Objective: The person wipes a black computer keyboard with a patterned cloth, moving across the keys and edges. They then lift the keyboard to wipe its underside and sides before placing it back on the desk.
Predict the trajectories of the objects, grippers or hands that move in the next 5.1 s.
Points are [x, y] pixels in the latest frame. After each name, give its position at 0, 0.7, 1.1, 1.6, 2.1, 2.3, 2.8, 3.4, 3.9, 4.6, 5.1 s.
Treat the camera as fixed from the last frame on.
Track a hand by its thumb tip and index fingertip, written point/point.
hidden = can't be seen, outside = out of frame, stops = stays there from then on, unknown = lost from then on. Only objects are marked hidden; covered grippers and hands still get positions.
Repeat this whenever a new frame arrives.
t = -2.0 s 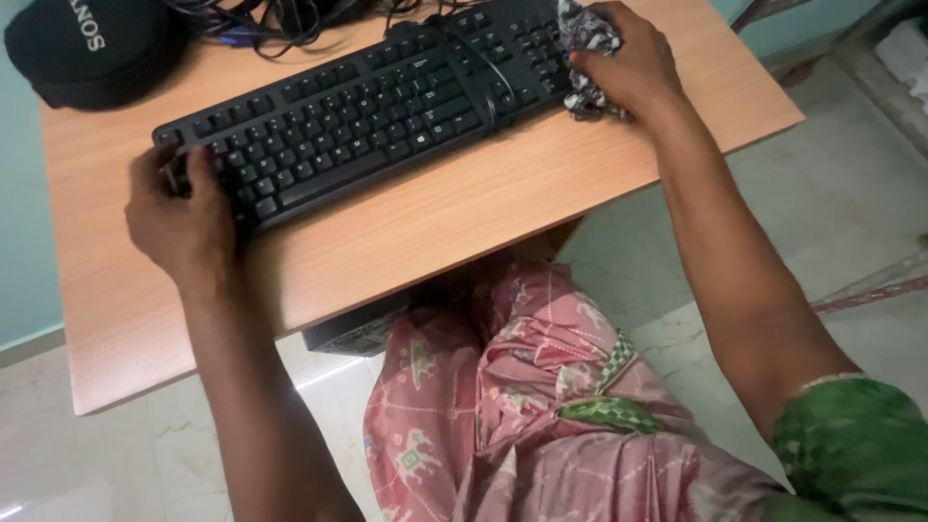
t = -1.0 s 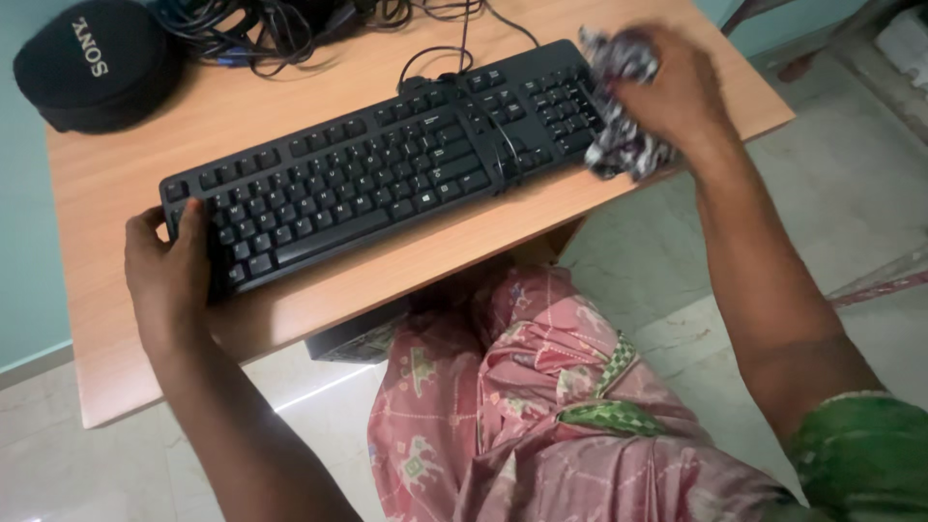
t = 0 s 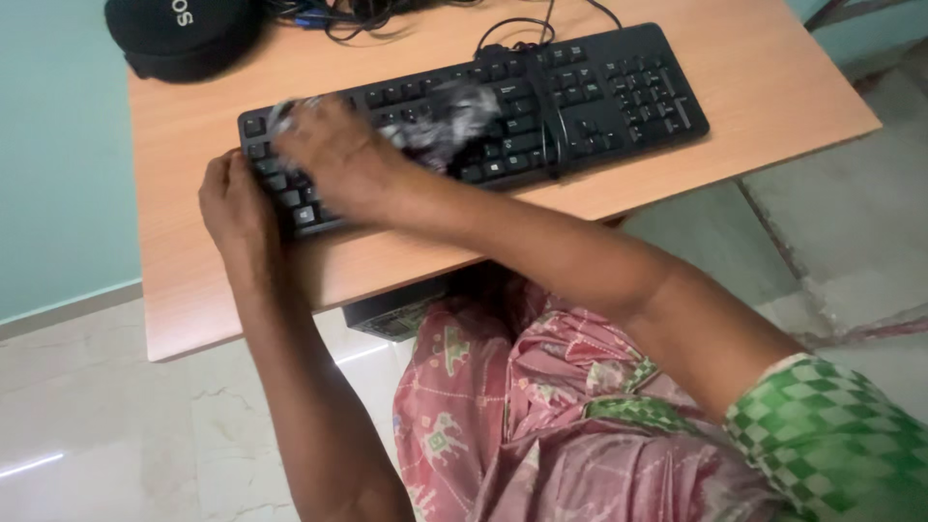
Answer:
black and white patterned cloth: [420, 123] [456, 151] [448, 150] [415, 180] [418, 159] [313, 178] [438, 158] [451, 134] [395, 151] [345, 137] [529, 106]
left hand: [235, 153]/[251, 150] [237, 154]/[233, 151] [247, 160]/[245, 157] [285, 149]/[268, 116] [374, 155]/[356, 129] [275, 193]/[239, 163] [408, 168]/[385, 131] [409, 128]/[384, 89] [371, 157]/[349, 115] [332, 156]/[306, 114] [533, 145]/[541, 98]
right hand: [338, 164]/[296, 150] [378, 210]/[360, 192] [454, 206]/[439, 181] [339, 204]/[271, 112] [605, 104]/[624, 55] [599, 99]/[616, 55] [610, 95]/[623, 60] [606, 112]/[617, 60] [586, 131]/[603, 73] [584, 140]/[597, 84] [579, 170]/[596, 83]

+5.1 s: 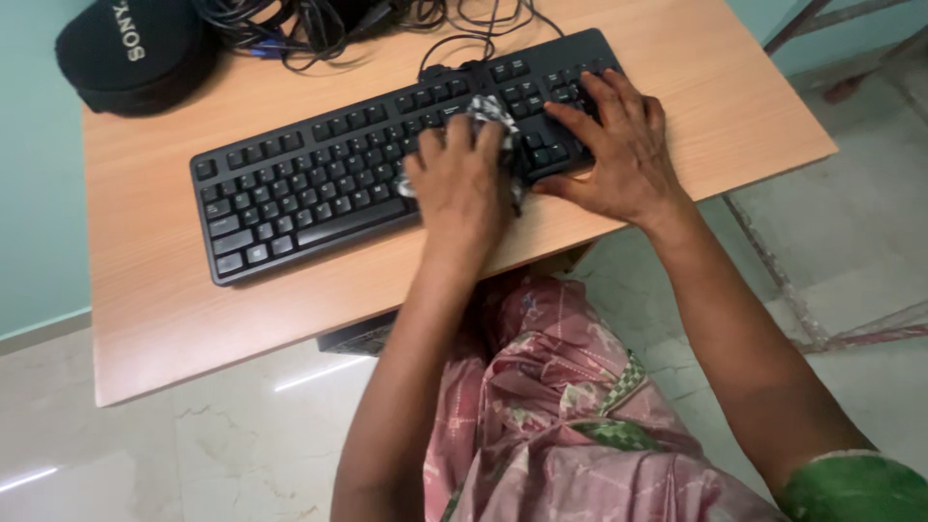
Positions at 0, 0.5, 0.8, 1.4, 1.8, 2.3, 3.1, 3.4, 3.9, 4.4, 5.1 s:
black and white patterned cloth: [481, 133] [308, 209] [471, 118] [409, 101] [342, 132] [311, 114] [236, 236] [228, 190] [245, 232] [426, 185] [350, 182]
left hand: [489, 172]/[492, 126] [313, 230]/[295, 199] [481, 152]/[492, 113] [439, 113]/[443, 92] [326, 148]/[339, 117] [303, 112]/[301, 88] [250, 269]/[196, 249] [194, 183]/[182, 172] [244, 257]/[199, 233] [399, 247]/[393, 178] [317, 219]/[293, 155]

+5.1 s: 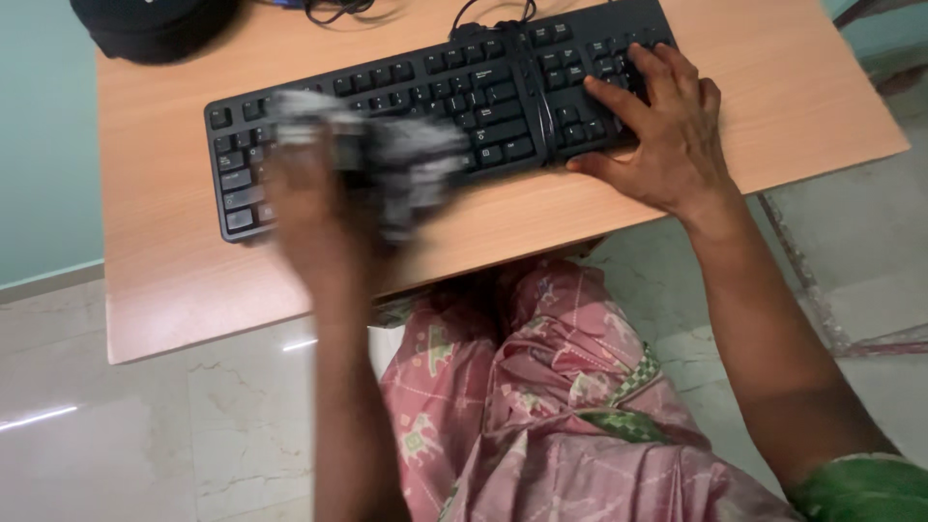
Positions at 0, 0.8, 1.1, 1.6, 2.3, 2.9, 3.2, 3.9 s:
black and white patterned cloth: [380, 152] [315, 194] [387, 173] [298, 199] [271, 152] [249, 204] [248, 169] [408, 85]
left hand: [343, 189]/[323, 119] [338, 254]/[317, 196] [401, 233]/[399, 167] [319, 244]/[299, 198] [246, 146]/[251, 117] [211, 178]/[195, 162] [211, 93]/[198, 80] [454, 86]/[450, 38]

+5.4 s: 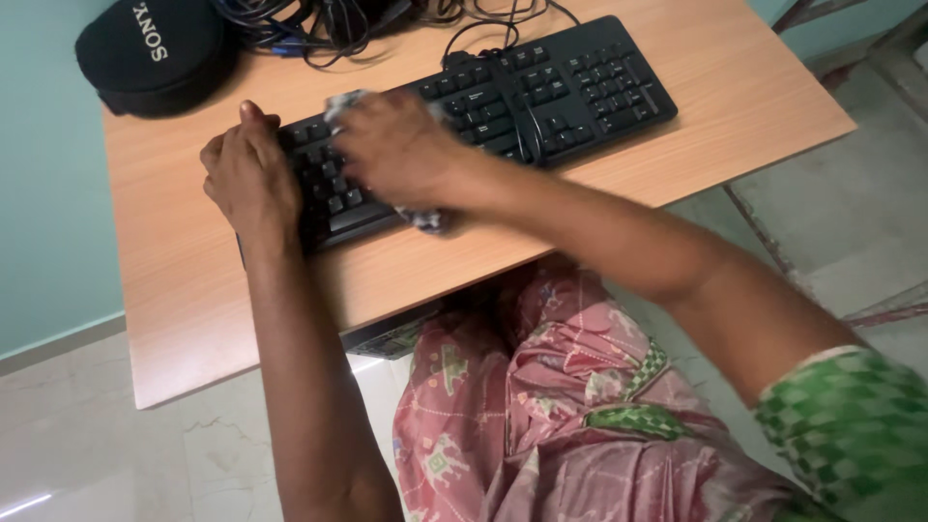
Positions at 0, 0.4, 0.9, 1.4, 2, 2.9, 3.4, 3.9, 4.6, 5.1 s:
black and white patterned cloth: [384, 152] [450, 145] [492, 147] [550, 72] [564, 98] [516, 64] [599, 84] [561, 80] [550, 77] [560, 74]
black computer speaker: [362, 12] [362, 12] [362, 12] [362, 12] [362, 12] [362, 12] [362, 12] [362, 12] outside [297, 30]
left hand: [250, 110]/[280, 130] [289, 131]/[280, 128] [291, 131]/[280, 128] [375, 130]/[352, 116] [377, 128]/[351, 112] [374, 123]/[350, 105] [373, 120]/[346, 100] [350, 0]/outside outside [277, 1]/outside
right hand: [341, 176]/[333, 137] [420, 124]/[405, 113] [505, 179]/[474, 147] [555, 71]/[550, 46] [576, 124]/[563, 86] [523, 109]/[513, 71] [608, 86]/[608, 51] [576, 97]/[572, 60] [567, 98]/[560, 62] [578, 90]/[574, 56]

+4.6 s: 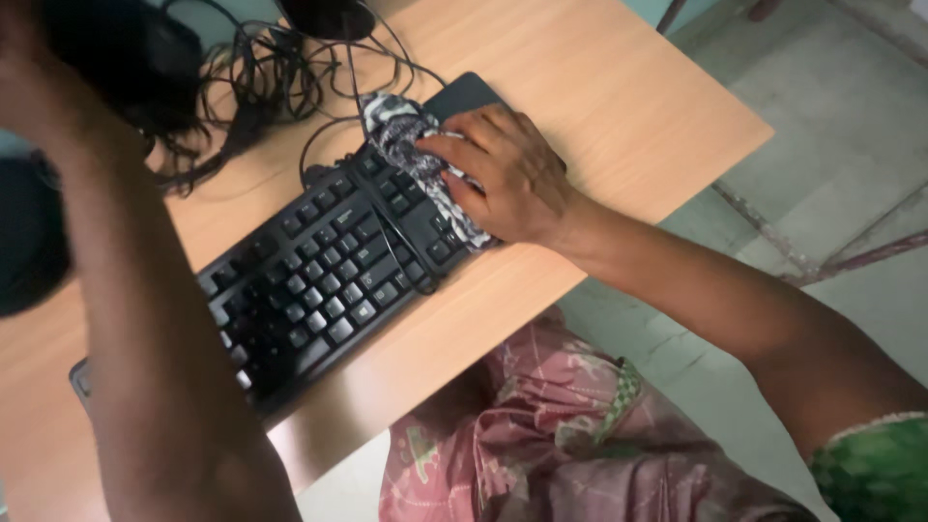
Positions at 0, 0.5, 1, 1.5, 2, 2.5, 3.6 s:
black and white patterned cloth: [420, 160] [429, 157] [125, 283] [165, 289] [226, 295] [200, 251] [245, 245]
black computer speaker: [113, 51] [58, 250] [193, 278] [184, 264] [193, 276] [175, 271] [123, 268]
left hand: [52, 1]/outside outside [136, 303]/[77, 246] [65, 328]/[80, 231] [50, 347]/[101, 232] [57, 368]/[89, 245] [44, 340]/[64, 237]
right hand: [449, 174]/[426, 143] [458, 165]/[435, 140] [195, 298]/[117, 287] [231, 344]/[170, 353] [228, 310]/[177, 248] [79, 228]/[54, 166] [250, 340]/[214, 261]

